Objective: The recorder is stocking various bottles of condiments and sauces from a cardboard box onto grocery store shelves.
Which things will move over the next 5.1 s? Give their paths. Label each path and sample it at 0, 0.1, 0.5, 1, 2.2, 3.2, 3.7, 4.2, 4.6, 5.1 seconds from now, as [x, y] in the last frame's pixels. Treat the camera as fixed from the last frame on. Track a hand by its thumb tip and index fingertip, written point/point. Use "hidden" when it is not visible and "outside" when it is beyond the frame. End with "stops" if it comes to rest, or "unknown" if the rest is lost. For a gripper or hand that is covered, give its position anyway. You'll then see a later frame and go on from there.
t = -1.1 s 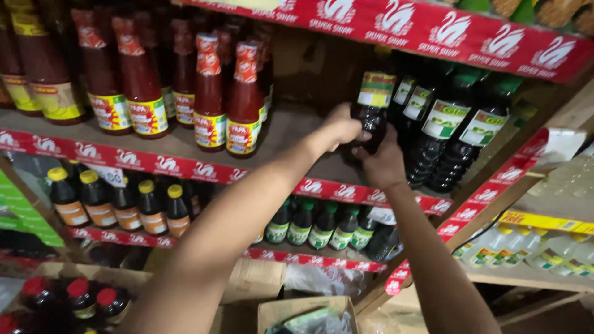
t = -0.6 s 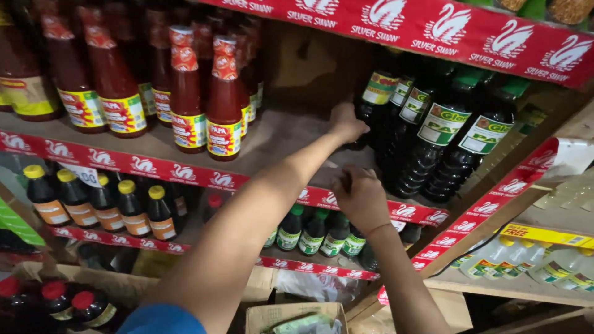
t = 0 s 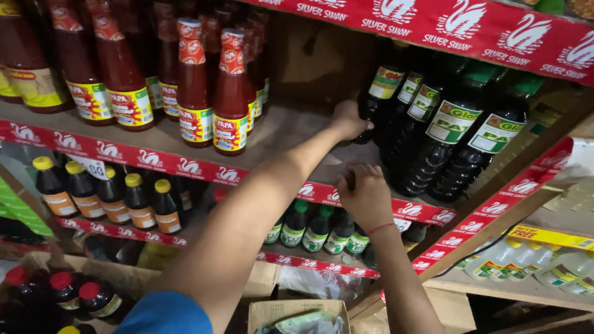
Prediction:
dark sauce bottle with yellow cap and yellow-green label: [381, 95] [380, 94] [382, 98] [385, 99] hidden hidden hidden hidden [390, 106] [390, 106]
amber sauce bottle with yellow cap and yellow-green label: [74, 331] [74, 331] [74, 331] [74, 331] [74, 331] outside [65, 288] [159, 292] [233, 272] [320, 150]
left hand: [371, 126]/[362, 115] [370, 125]/[361, 116] [371, 129]/[360, 119] [371, 135]/[359, 110] outside/[7, 318] outside outside/[82, 281] outside/[142, 310] [224, 291]/[257, 270] [340, 141]/[345, 150]
right hand: [342, 179]/[350, 170] [342, 178]/[349, 170] [344, 179]/[350, 172] [348, 179]/[353, 172] [87, 325]/[95, 304] [81, 329]/[98, 310] [92, 229]/[104, 233] [217, 225]/[209, 232] [261, 271]/[271, 237] [355, 164]/[348, 153]

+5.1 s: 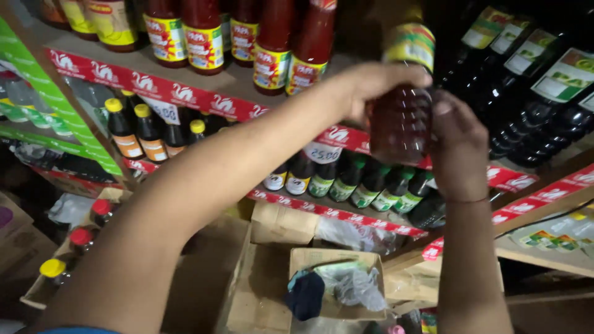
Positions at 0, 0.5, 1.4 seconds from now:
amber sauce bottle with yellow cap and yellow-green label: [405, 91] [406, 36] [404, 36]
left hand: [429, 81]/[428, 93] [415, 50]/[407, 34] [401, 67]/[391, 32]
right hand: [442, 107]/[431, 96] [420, 135]/[419, 129] [419, 91]/[465, 81]

